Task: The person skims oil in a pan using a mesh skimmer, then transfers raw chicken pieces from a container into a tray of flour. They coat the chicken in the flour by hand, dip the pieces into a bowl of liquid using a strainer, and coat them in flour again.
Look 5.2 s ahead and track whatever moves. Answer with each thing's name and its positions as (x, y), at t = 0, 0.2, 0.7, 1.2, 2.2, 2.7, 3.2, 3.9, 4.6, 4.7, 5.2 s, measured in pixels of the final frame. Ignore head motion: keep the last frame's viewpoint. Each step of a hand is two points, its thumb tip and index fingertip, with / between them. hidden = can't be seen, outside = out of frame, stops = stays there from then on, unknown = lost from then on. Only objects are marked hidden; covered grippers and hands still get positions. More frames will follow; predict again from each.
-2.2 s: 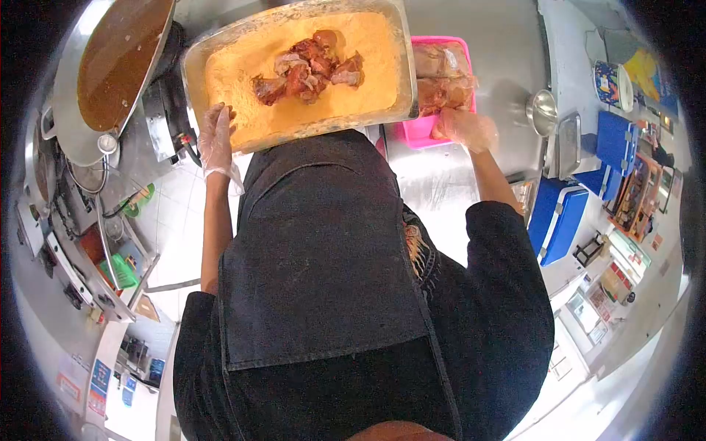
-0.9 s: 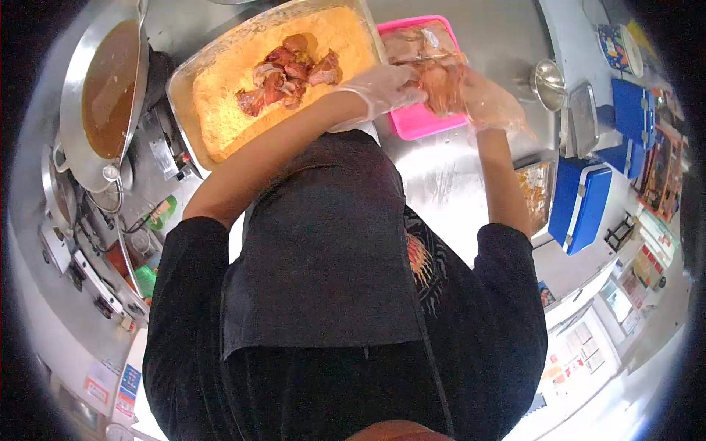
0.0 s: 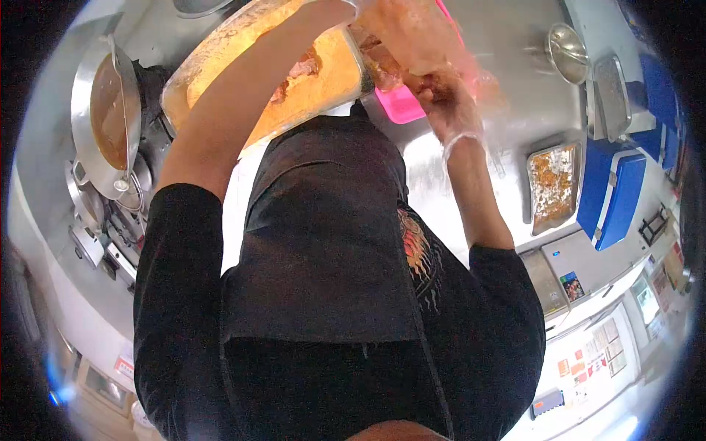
clear plastic chicken bag: (419, 35) (419, 32) (405, 37) (409, 33) stops
handful of raw chicken: (435, 87) (454, 100) (377, 73) (245, 82) (263, 74) (263, 74) (263, 74) (263, 74) hidden hidden hidden
left hand: outside outside (334, 55)/(345, 47) (190, 125)/(196, 113) (191, 104)/(194, 93) (217, 97)/(211, 92) (226, 118)/(223, 117) (229, 103)/(250, 103) (246, 70)/(239, 76) (246, 72)/(240, 75) (215, 94)/(220, 110)
right hand: (445, 71)/(433, 66) (474, 101)/(464, 91) (356, 49)/(359, 36) (208, 115)/(203, 90) (253, 40)/(257, 28) (288, 41)/(290, 33) (303, 58)/(324, 46) (261, 70)/(292, 74) (259, 58)/(287, 46) (256, 68)/(279, 57) (290, 58)/(306, 41)

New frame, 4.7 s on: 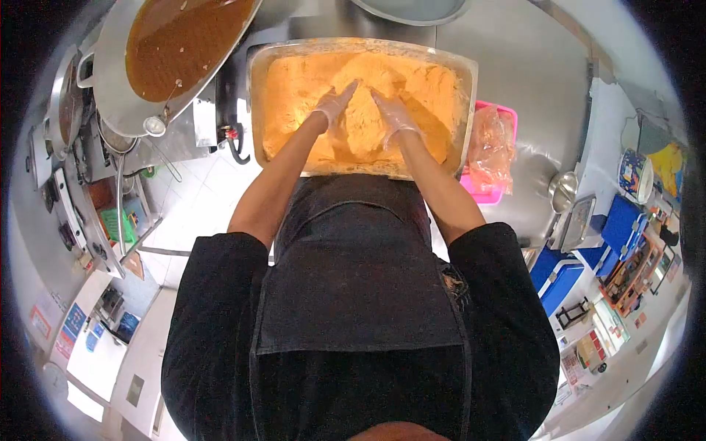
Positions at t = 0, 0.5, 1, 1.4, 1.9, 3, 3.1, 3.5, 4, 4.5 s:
left hand: (359, 94)/(336, 84) (331, 99)/(308, 110) (361, 101)/(353, 93) (331, 129)/(344, 96) (345, 65)/(324, 66) (324, 105)/(301, 100) (332, 107)/(308, 104) (331, 86)/(314, 87) (337, 92)/(335, 95) (349, 98)/(346, 83)
right hand: (369, 96)/(382, 94) (408, 114)/(420, 103) (385, 102)/(384, 91) (372, 98)/(377, 104) (382, 69)/(395, 68) (400, 109)/(413, 105) (391, 109)/(405, 110) (393, 104)/(393, 94) (388, 100)/(388, 99) (378, 89)/(385, 93)

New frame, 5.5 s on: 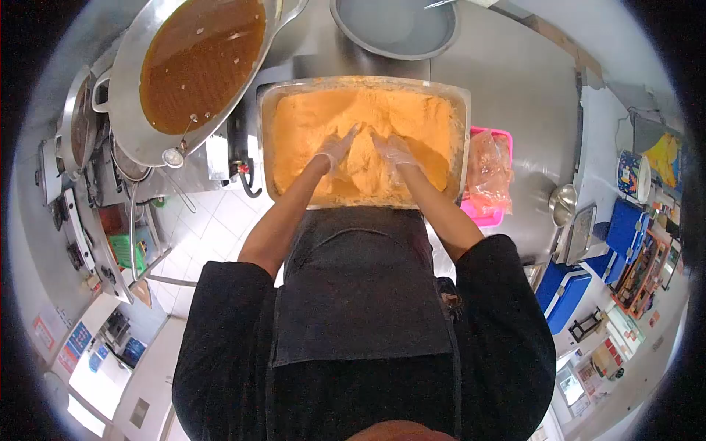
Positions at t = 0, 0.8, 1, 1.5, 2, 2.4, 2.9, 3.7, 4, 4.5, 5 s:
floured chicken pieces: hidden hidden hidden hidden hidden hidden hidden (420, 169) (413, 165) (379, 160) (374, 157)
left hand: (357, 136)/(337, 132) (349, 122)/(342, 124) (323, 141)/(312, 137) (344, 133)/(335, 122) (354, 127)/(340, 133) (346, 141)/(324, 144) (327, 155)/(305, 145) (338, 156)/(321, 134) (331, 151)/(312, 133) (341, 149)/(327, 139) (365, 153)/(357, 134)
right hand: (369, 138)/(390, 138) (376, 144)/(385, 128) (411, 148)/(413, 136) (385, 139)/(385, 131) (376, 132)/(380, 131) (384, 150)/(397, 145) (407, 158)/(414, 148) (410, 173)/(413, 160) (413, 176)/(420, 165) (373, 176)/(380, 147) (374, 174)/(368, 152)

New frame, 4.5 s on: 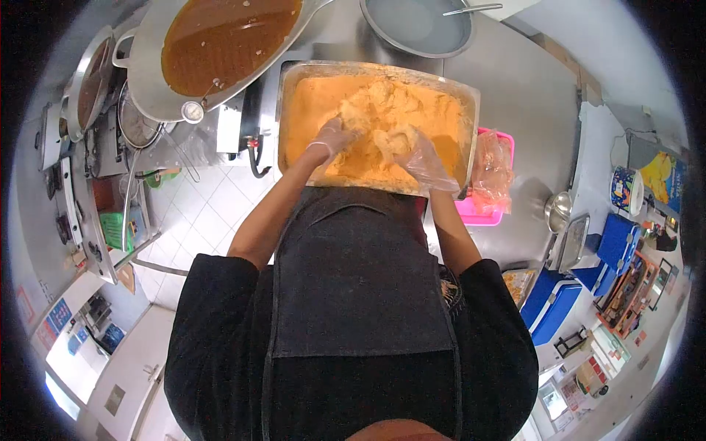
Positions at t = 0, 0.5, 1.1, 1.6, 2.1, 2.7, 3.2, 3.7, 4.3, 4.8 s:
floured chicken pieces: (395, 142) (389, 139) (394, 129) (427, 19) (410, 25) stops
floured chicken pieces: hidden hidden hidden hidden hidden (418, 143) (381, 139) (411, 130) (443, 30) (444, 34)
left hand: (358, 130)/(343, 121) (383, 133)/(375, 117) (331, 137)/(311, 127) (331, 150)/(313, 139) (348, 157)/(334, 148) (349, 151)/(337, 135) (373, 137)/(358, 124) (377, 143)/(386, 130) (338, 139)/(314, 132) (376, 154)/(361, 136)
right hand: (389, 155)/(397, 130) (389, 155)/(385, 133) (390, 142)/(405, 111) (417, 20)/(429, 8) (404, 137)/(416, 133) (410, 149)/(417, 136) (381, 155)/(383, 131) (406, 136)/(410, 121) (438, 23)/(440, 20) (378, 156)/(389, 142)

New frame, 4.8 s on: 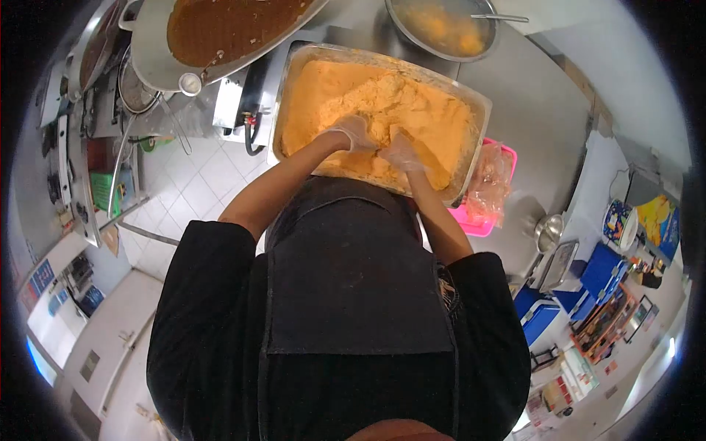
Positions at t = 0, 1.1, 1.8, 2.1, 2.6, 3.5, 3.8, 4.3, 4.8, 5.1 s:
floured chicken pieces: (386, 132) (390, 134) (465, 31) (452, 13) (441, 10) stops
left hand: (375, 149)/(363, 128) (379, 122)/(386, 130) (326, 131)/(317, 138) (330, 132)/(323, 133) (358, 132)/(351, 129) (368, 114)/(353, 99) (378, 101)/(377, 90) (357, 128)/(355, 124) (352, 130)/(349, 124) (351, 127)/(349, 114)
right hand: (377, 151)/(391, 138) (381, 145)/(386, 127) (462, 32)/(470, 24) (443, 5)/outside (359, 114)/(360, 97) (395, 131)/(398, 109) (402, 124)/(404, 102) (394, 103)/(391, 79) (379, 119)/(378, 101) (385, 117)/(383, 93)

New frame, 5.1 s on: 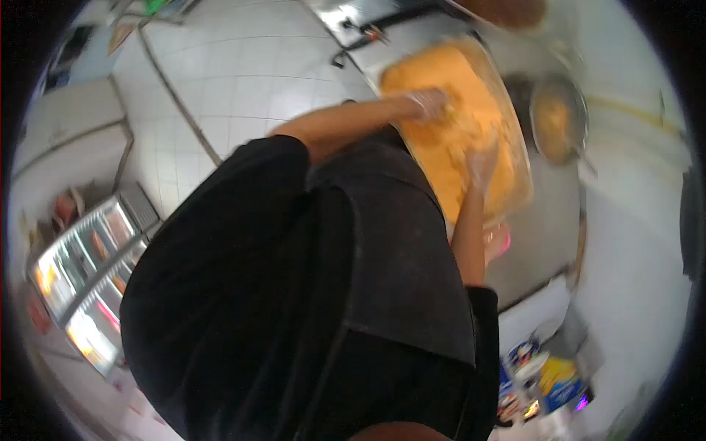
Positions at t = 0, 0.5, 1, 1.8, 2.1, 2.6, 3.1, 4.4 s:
floured chicken pieces: (481, 137) (468, 126) (485, 150) (456, 134) (471, 146) (570, 145) (564, 148) (564, 148)
left hand: (446, 120)/(451, 110) (451, 113)/(447, 101) (443, 108)/(434, 95) (449, 130)/(450, 122) (425, 100)/(427, 87) (429, 94)/(431, 83) (430, 102)/(428, 91) (432, 137)/(440, 125)
right hand: (476, 138)/(492, 124) (464, 133)/(473, 116) (475, 151)/(485, 145) (443, 136)/(460, 134) (460, 147)/(475, 145) (568, 149)/(576, 150) (532, 161)/(533, 163) (468, 170)/(481, 171)

